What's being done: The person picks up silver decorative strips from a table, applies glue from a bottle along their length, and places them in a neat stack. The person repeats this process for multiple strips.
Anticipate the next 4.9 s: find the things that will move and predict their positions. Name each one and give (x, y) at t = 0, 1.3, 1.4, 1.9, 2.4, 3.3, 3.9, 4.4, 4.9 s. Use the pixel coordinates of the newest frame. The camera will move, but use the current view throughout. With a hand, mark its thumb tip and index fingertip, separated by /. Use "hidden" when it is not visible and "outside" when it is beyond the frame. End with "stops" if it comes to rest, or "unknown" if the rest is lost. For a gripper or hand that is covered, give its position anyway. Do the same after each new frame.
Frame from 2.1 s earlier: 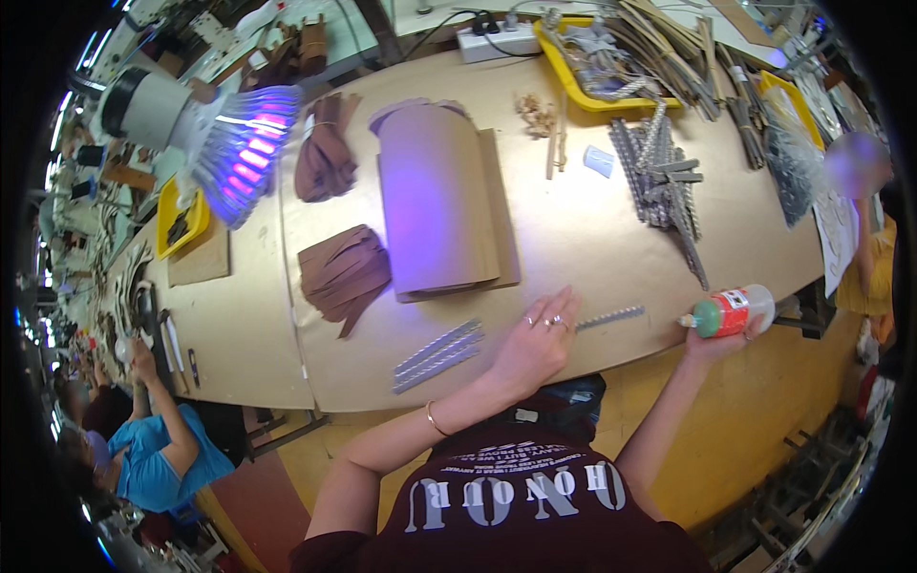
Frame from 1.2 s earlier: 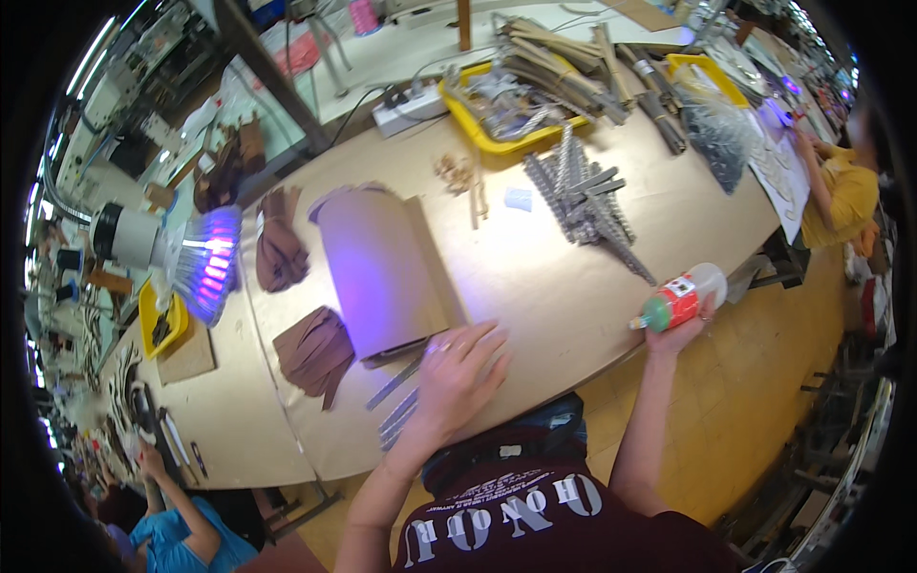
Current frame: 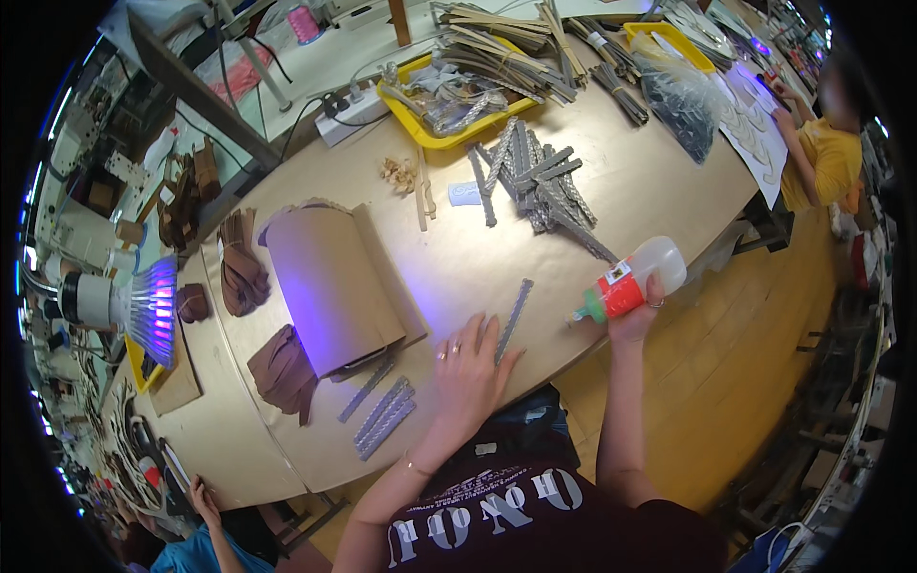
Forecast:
glue bottle with red label and green cap: (630, 282) (574, 297) (572, 298) (580, 294) (545, 326) (554, 323) (581, 300) (569, 311) (642, 269)
silver decorative strip: (513, 319) (514, 323) (512, 324) (496, 340) (490, 347) (497, 342) (500, 337) (504, 335) (510, 326)
left hand: (510, 350)/(496, 328) (517, 332)/(513, 314) (514, 337)/(509, 318) (472, 381)/(468, 363) (472, 383)/(473, 361) (472, 384)/(472, 361) (472, 382)/(472, 360) (471, 383)/(470, 362) (482, 375)/(472, 354)
right hand: (654, 274)/(635, 253) (540, 299)/(594, 259) (540, 300)/(589, 263) (550, 295)/(586, 269) (505, 336)/(541, 299) (523, 327)/(549, 298) (550, 304)/(585, 274) (535, 314)/(574, 285) (680, 255)/(638, 239)

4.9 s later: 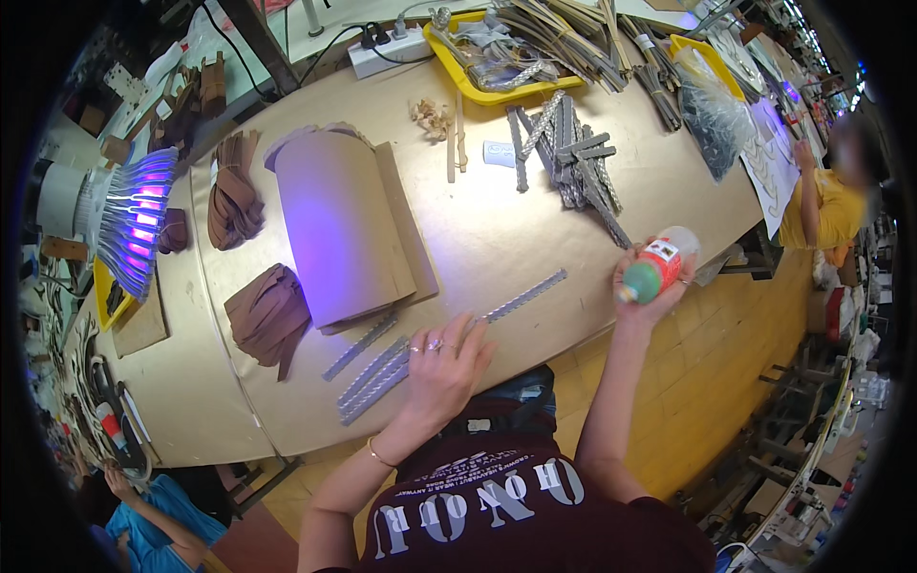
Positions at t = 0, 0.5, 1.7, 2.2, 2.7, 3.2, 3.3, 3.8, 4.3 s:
silver decorative strip: (521, 298) (532, 303) (364, 360) stops
silver decorative strip: hidden hidden (514, 149) (498, 261) (528, 264) (530, 261) (527, 268) (543, 243) hidden
silver decorative strip: hidden hidden hidden (483, 225) (485, 225) (526, 232) stops
left hand: (485, 345)/(478, 321) (504, 331)/(501, 315) (522, 191)/(498, 184) (487, 307)/(473, 307) (508, 290)/(504, 262) (507, 302)/(518, 277) (508, 308)/(520, 283) (562, 288)/(552, 244) (559, 313)/(556, 259)
right hand: (696, 260)/(658, 236) (697, 266)/(654, 236) (688, 265)/(645, 240) (688, 265)/(646, 239) (685, 268)/(637, 240) (689, 266)/(643, 239) stops

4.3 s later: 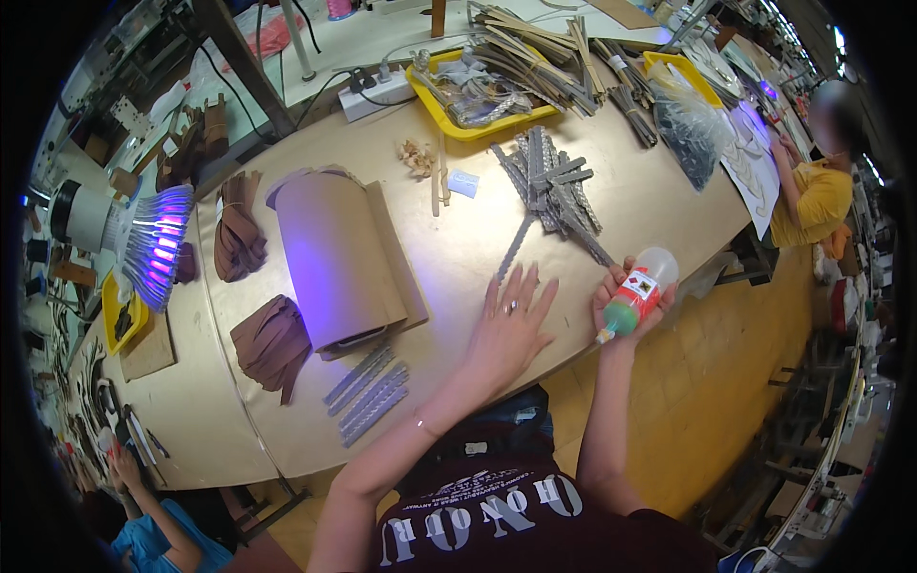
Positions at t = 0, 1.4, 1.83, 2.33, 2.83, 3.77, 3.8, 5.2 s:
glue bottle with red label and green cap: (639, 292) (625, 256) (615, 270) (589, 286) (592, 289) (579, 309) stops
silver decorative strip: hidden (520, 310) (532, 312) (527, 316) (519, 322) (505, 342) (505, 342) (506, 334)
left hand: (548, 334)/(540, 281) (515, 359)/(501, 328) (513, 334)/(511, 320) (515, 333)/(512, 320) (505, 343)/(501, 329) (479, 370)/(472, 358) (479, 369)/(472, 357) (483, 361)/(479, 349)
right hand: (674, 286)/(630, 259) (619, 250)/(648, 226) (600, 263)/(632, 245) (566, 280)/(594, 260) (565, 286)/(593, 268) (545, 319)/(561, 295) (543, 319)/(558, 295) (598, 300)/(590, 279)

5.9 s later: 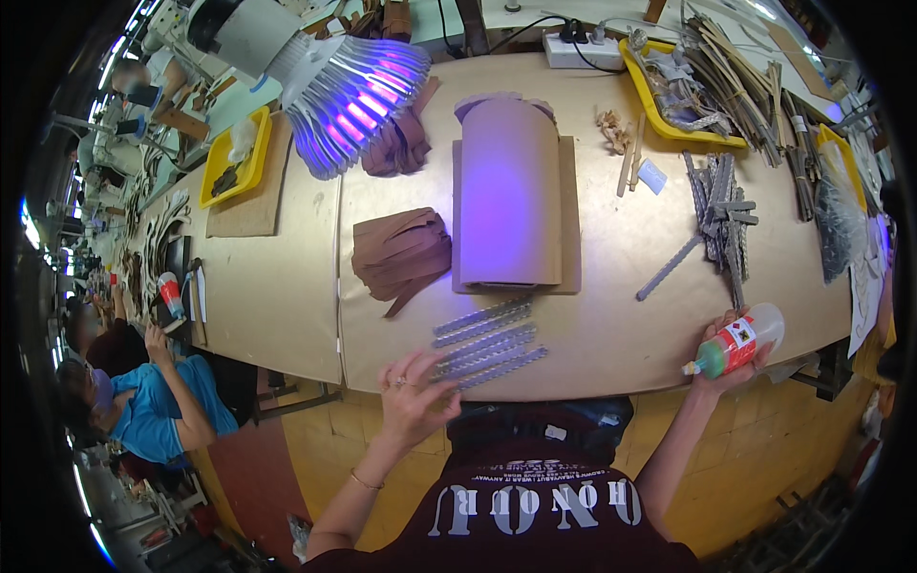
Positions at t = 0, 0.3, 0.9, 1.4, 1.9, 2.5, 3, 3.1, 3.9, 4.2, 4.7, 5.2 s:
glue bottle with red label and green cap: (738, 342) (739, 341) (734, 343) (729, 344) (726, 351) (726, 329) (675, 340) (654, 345) (634, 356) (695, 346) (625, 361) (753, 360)
silver decorative strip: (502, 368) (486, 348) (475, 348) stops
silver decorative strip: (669, 266) (669, 266) (669, 266) (650, 324) (623, 331) (620, 332) (603, 336) (588, 339) (605, 336) (612, 334) (559, 353) (499, 371)
left hand: (453, 393)/(454, 384) (432, 365)/(432, 356) (603, 335)/(603, 312) (610, 345)/(624, 322) (628, 384)/(641, 332) (575, 394)/(564, 338) (579, 392)/(570, 338) (579, 392)/(570, 339) (580, 391)/(570, 338) (580, 391)/(570, 337) (579, 390)/(568, 338) (594, 357)/(593, 331)
right hand: (769, 345)/(745, 307) (770, 343)/(745, 307) (768, 350)/(741, 309) (761, 351)/(741, 317) (763, 328)/(724, 304) (701, 317)/(745, 310) (646, 332)/(685, 317) (610, 339)/(663, 317) (584, 356)/(648, 332) (664, 338)/(704, 327) (577, 359)/(642, 330) (783, 366)/(759, 327)

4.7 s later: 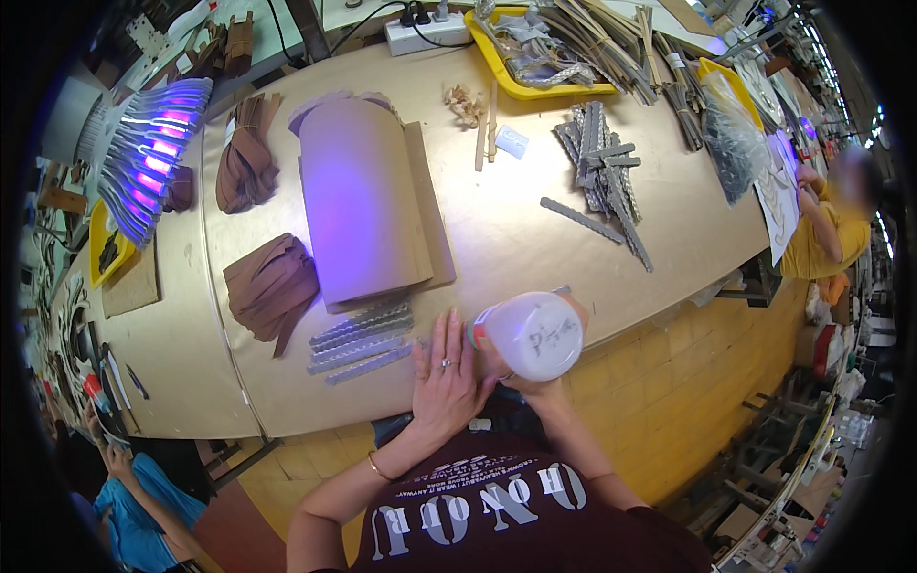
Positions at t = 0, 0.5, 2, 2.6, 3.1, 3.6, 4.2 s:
glue bottle with red label and green cap: (529, 335) (668, 297) (648, 291) (653, 257) (638, 264) (582, 284) (639, 266)
silver decorative strip: (456, 346) (402, 381) stops
silver decorative strip: (582, 219) (582, 219) (557, 269) (542, 283) (537, 286) (510, 296) hidden
left hand: (493, 375)/(463, 327) (496, 339)/(486, 314) (543, 331)/(535, 278) (511, 367)/(487, 310) stops
right hand: (479, 345)/(537, 301) (704, 295)/(666, 264) (684, 293)/(654, 264) (637, 246)/(666, 238) (604, 254)/(659, 244) (533, 283)/(594, 257) (612, 260)/(652, 252)

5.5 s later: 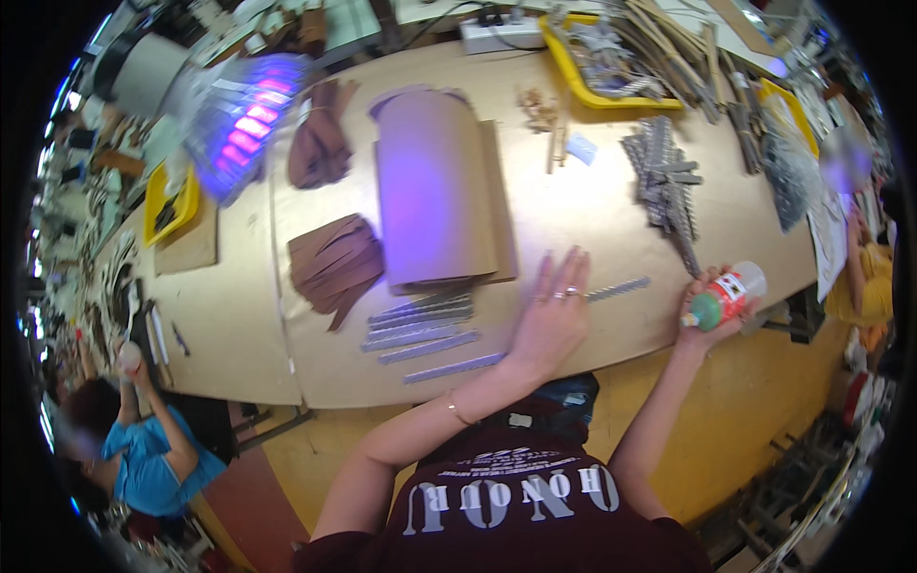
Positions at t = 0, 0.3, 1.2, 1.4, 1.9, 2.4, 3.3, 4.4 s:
glue bottle with red label and green cap: (724, 298) (728, 296) (715, 296) (710, 295) (702, 294) (712, 298) (695, 258) (678, 281)
silver decorative strip: (612, 291) (596, 363) hidden hidden hidden hidden hidden hidden
silver decorative strip: hidden hidden hidden hidden (621, 146) (608, 291) (601, 291) (587, 304)
silver decorative strip: hidden hidden hidden hidden (616, 137) (581, 219) stops
left hand: (577, 311)/(570, 296) (554, 377)/(550, 366) (535, 313)/(534, 295) (634, 201)/(609, 172) (611, 187)/(587, 152) (564, 318)/(566, 305) (585, 383)/(587, 326) (566, 384)/(552, 329)
right hand: (755, 302)/(726, 267) (758, 297)/(728, 265) (748, 299)/(718, 267) (743, 298)/(717, 267) (738, 297)/(710, 265) (748, 301)/(717, 266) (673, 245)/(702, 237) (641, 274)/(694, 261)

